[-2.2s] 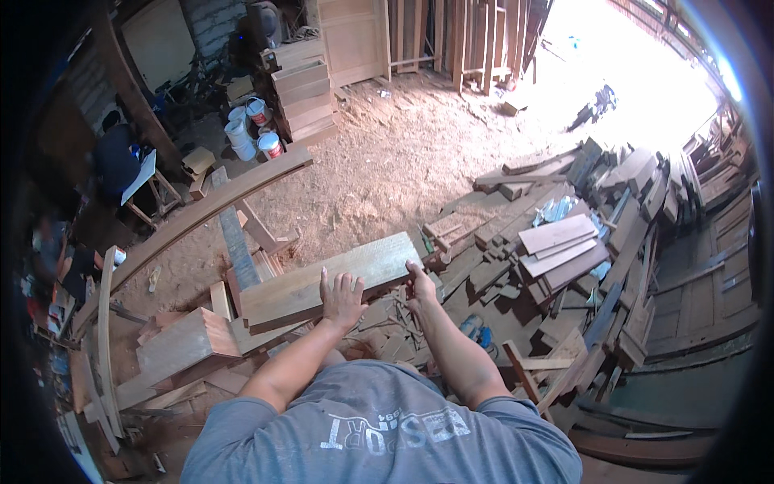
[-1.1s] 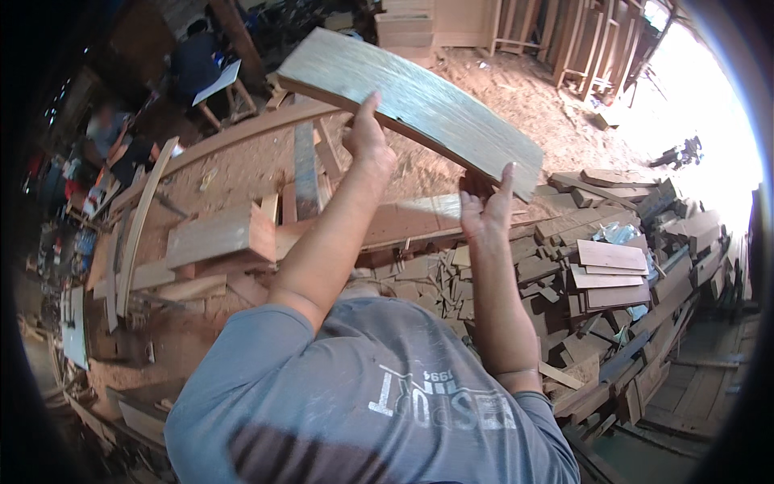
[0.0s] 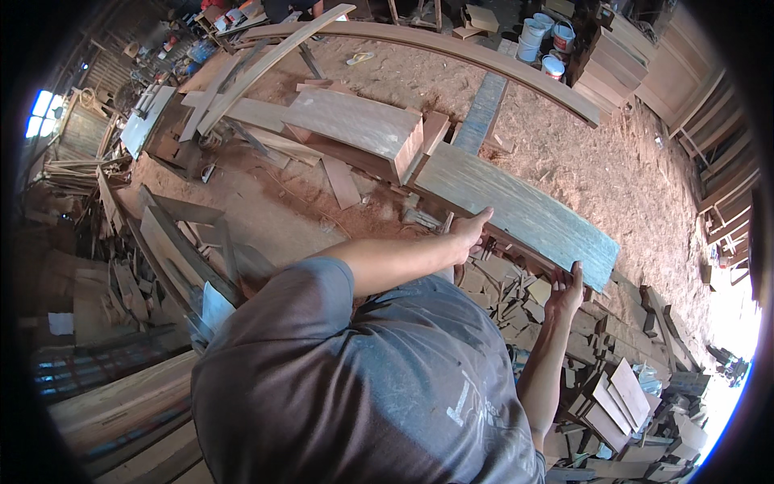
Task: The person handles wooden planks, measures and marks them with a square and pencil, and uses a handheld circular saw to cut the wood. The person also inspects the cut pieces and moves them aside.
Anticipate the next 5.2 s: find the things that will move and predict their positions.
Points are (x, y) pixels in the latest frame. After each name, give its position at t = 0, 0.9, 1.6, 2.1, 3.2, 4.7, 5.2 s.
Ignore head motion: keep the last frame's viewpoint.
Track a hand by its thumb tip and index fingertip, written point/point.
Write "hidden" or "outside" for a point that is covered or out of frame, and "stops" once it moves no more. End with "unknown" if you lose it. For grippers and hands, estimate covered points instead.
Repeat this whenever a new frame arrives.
thick grey-brown wooden plank: (520, 212) (503, 205) stops
left hand: (492, 209)/(487, 225) (461, 197)/(456, 216) (455, 197)/(445, 211) (452, 198)/(444, 210) (453, 218)/(493, 181) (445, 209)/(493, 178) (446, 211)/(493, 179)
right hand: (580, 264)/(574, 262) (562, 255)/(555, 255) (552, 256)/(543, 268) (587, 249)/(580, 254) (585, 260)/(583, 270) stops

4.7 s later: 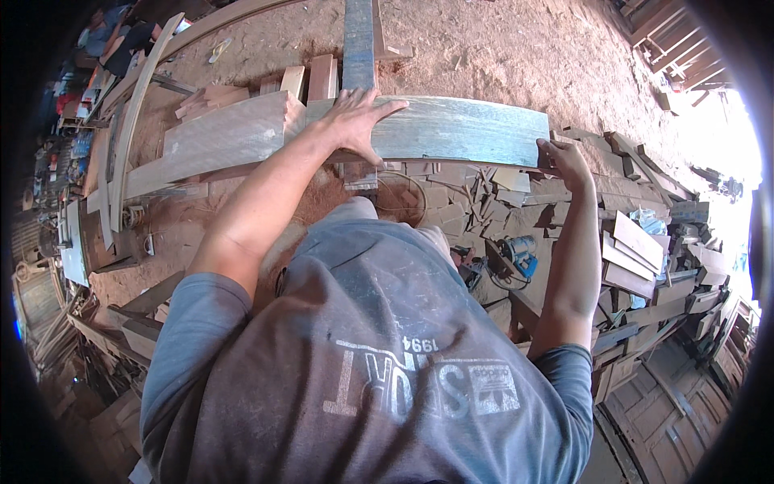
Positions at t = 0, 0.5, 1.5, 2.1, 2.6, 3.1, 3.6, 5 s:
thick grey-brown wooden plank: (429, 129) (426, 129) (451, 130) (447, 131) (445, 127) (443, 128) (444, 128) (429, 130)
left hand: (369, 160)/(404, 103) (371, 163)/(404, 104) (483, 119)/(466, 113) (479, 116)/(467, 112) (480, 116)/(470, 110) (481, 113)/(470, 106) (478, 111)/(468, 102) (458, 115)/(452, 96)
right hand: (540, 140)/(537, 149) (543, 138)/(540, 147) (478, 163)/(490, 166) (480, 164)/(487, 163) (477, 150)/(490, 165) (473, 151)/(492, 166) (472, 151)/(489, 166) (444, 149)/(478, 165)

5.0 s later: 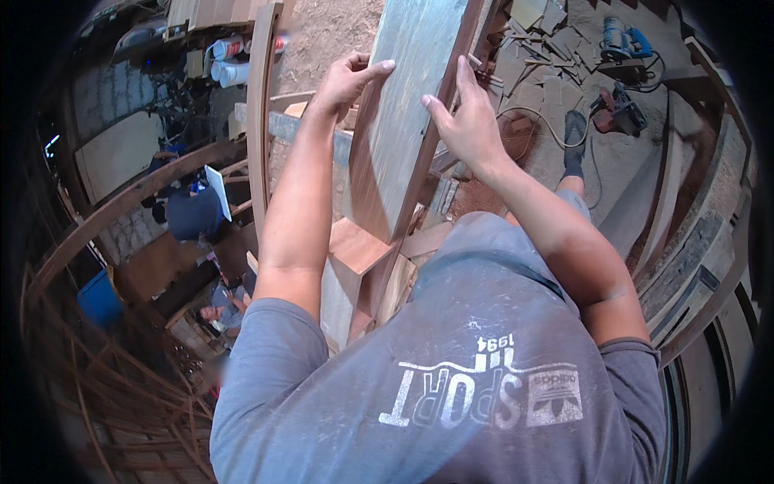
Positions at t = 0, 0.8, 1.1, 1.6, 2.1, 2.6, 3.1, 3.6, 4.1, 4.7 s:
metal try square with black handle: (698, 290) (698, 290) (698, 290) (698, 290) (698, 290) (689, 262) (503, 128) (469, 70) (462, 65) (452, 63)
dark marking pencil: hidden hidden hidden (677, 328) (681, 317) (663, 285) (608, 161) (567, 130) (526, 84) (508, 68)
left hand: (395, 68)/(381, 64) (396, 119)/(365, 89) (445, 116)/(414, 65) (431, 119)/(400, 69) (479, 86)/(456, 50) (570, 194)/(570, 156) (453, 130)/(446, 116) (434, 80)/(419, 78) stops
right hand: (427, 100)/(465, 60) (411, 144)/(453, 90) (413, 152)/(448, 95) (511, 192)/(526, 165) (671, 332)/(678, 325) (655, 289)/(670, 282) (583, 144)/(581, 138) (546, 103)/(528, 107) (485, 70)/(485, 65) (466, 58)/(462, 55)

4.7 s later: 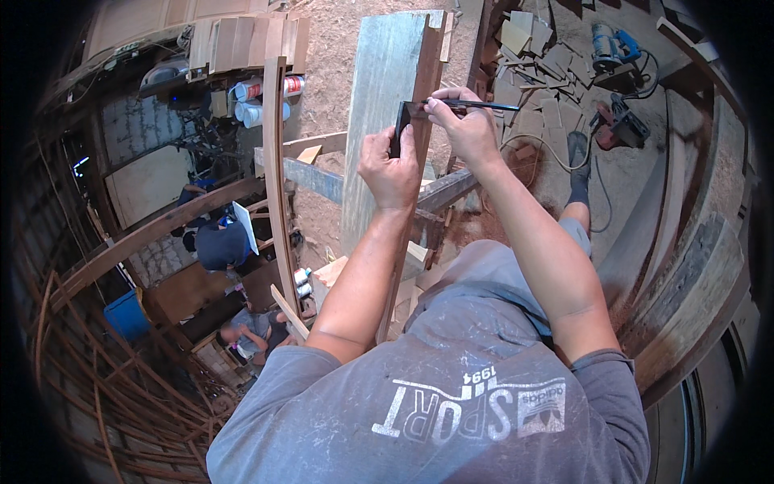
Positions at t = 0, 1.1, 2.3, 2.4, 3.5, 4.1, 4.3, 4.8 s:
metal try square with black handle: (412, 111) (353, 100) (387, 97) (388, 97) (455, 81) (715, 301) (695, 313) (704, 295)
dark marking pencil: (474, 104) (536, 144) (499, 89) (495, 88) (567, 152) (686, 336) (682, 344) hidden
left hand: (409, 129)/(397, 129) (390, 143)/(365, 129) (438, 138)/(428, 115) (439, 138)/(429, 115) (470, 173)/(455, 146) (411, 73)/(405, 57) (359, 83)/(361, 75) (342, 101)/(344, 98)
right hand: (434, 101)/(433, 98) (493, 133)/(495, 127) (460, 90)/(463, 86) (456, 89)/(459, 85) (534, 117)/(535, 72) (694, 323)/(707, 324) (689, 338)/(696, 347) unknown

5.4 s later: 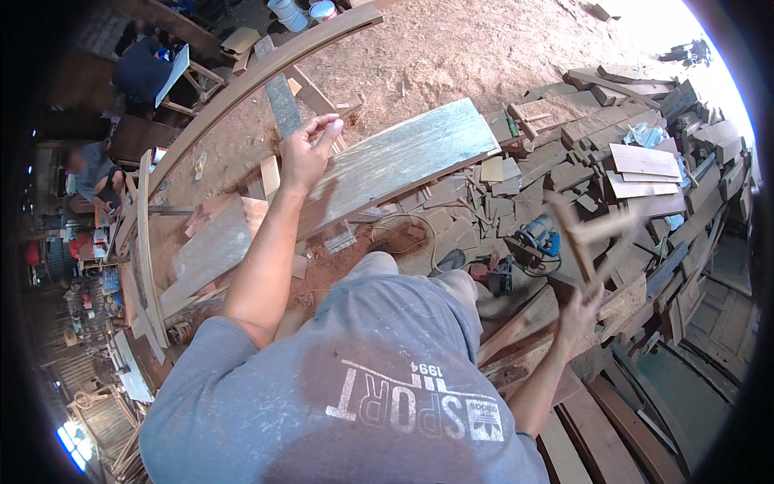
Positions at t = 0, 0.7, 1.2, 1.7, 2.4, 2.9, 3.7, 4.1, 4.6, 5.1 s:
braced wooden saw guide: (595, 236) (385, 161) (385, 159) (383, 160) (353, 164) (322, 162) (394, 155) (400, 151) (402, 147) (402, 143)
red handheld circular saw: (492, 273) (492, 273) (492, 273) (492, 273) (492, 273) (497, 277) (529, 242) (501, 214) (477, 205) (466, 192)
left hand: (337, 124)/(337, 119) (374, 182)/(350, 144) (369, 179)/(356, 149) (368, 180)/(355, 150) (335, 170)/(333, 148) (320, 164)/(310, 138) (373, 162)/(370, 138) stops
right hand: (578, 288)/(601, 280) (428, 215)/(441, 181) (430, 213)/(446, 185) (428, 214)/(446, 187) (478, 264)/(481, 271) (492, 259)/(491, 259) (530, 249)/(543, 239) (512, 225)/(520, 221) (481, 217)/(487, 203) (467, 203)/(475, 192)

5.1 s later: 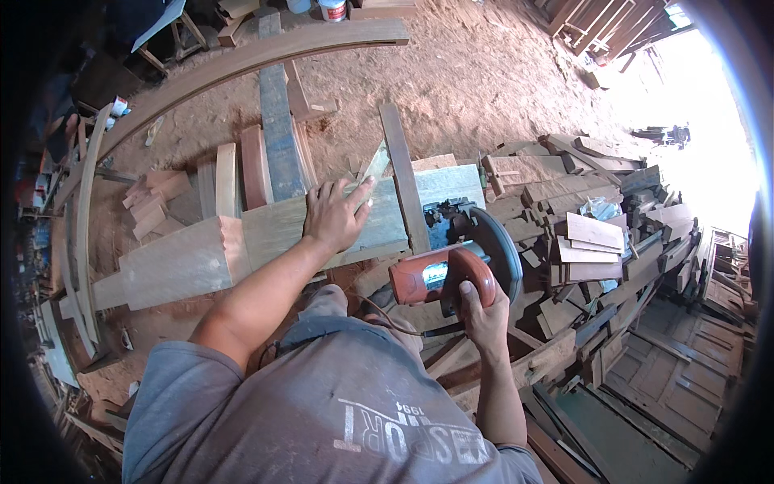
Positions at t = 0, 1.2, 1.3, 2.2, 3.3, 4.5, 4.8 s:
braced wooden saw guide: (389, 184) (386, 178) (386, 179) (384, 174) (391, 202) (318, 200) (316, 200)
red handheld circular saw: (457, 264) (449, 234) (449, 232) (441, 215) (429, 178) (433, 313) (436, 308)
left hand: (367, 205)/(370, 179) (367, 208)/(369, 180) (366, 207)/(369, 181) (367, 206)/(370, 181) (362, 207)/(351, 192) (308, 207)/(310, 178) (308, 203)/(309, 174)
right hand: (462, 280)/(466, 267) (456, 247)/(455, 239) (456, 244)/(455, 236) (451, 216)/(450, 208) (434, 153)/(430, 159) (426, 305)/(430, 305) (434, 293)/(428, 296)

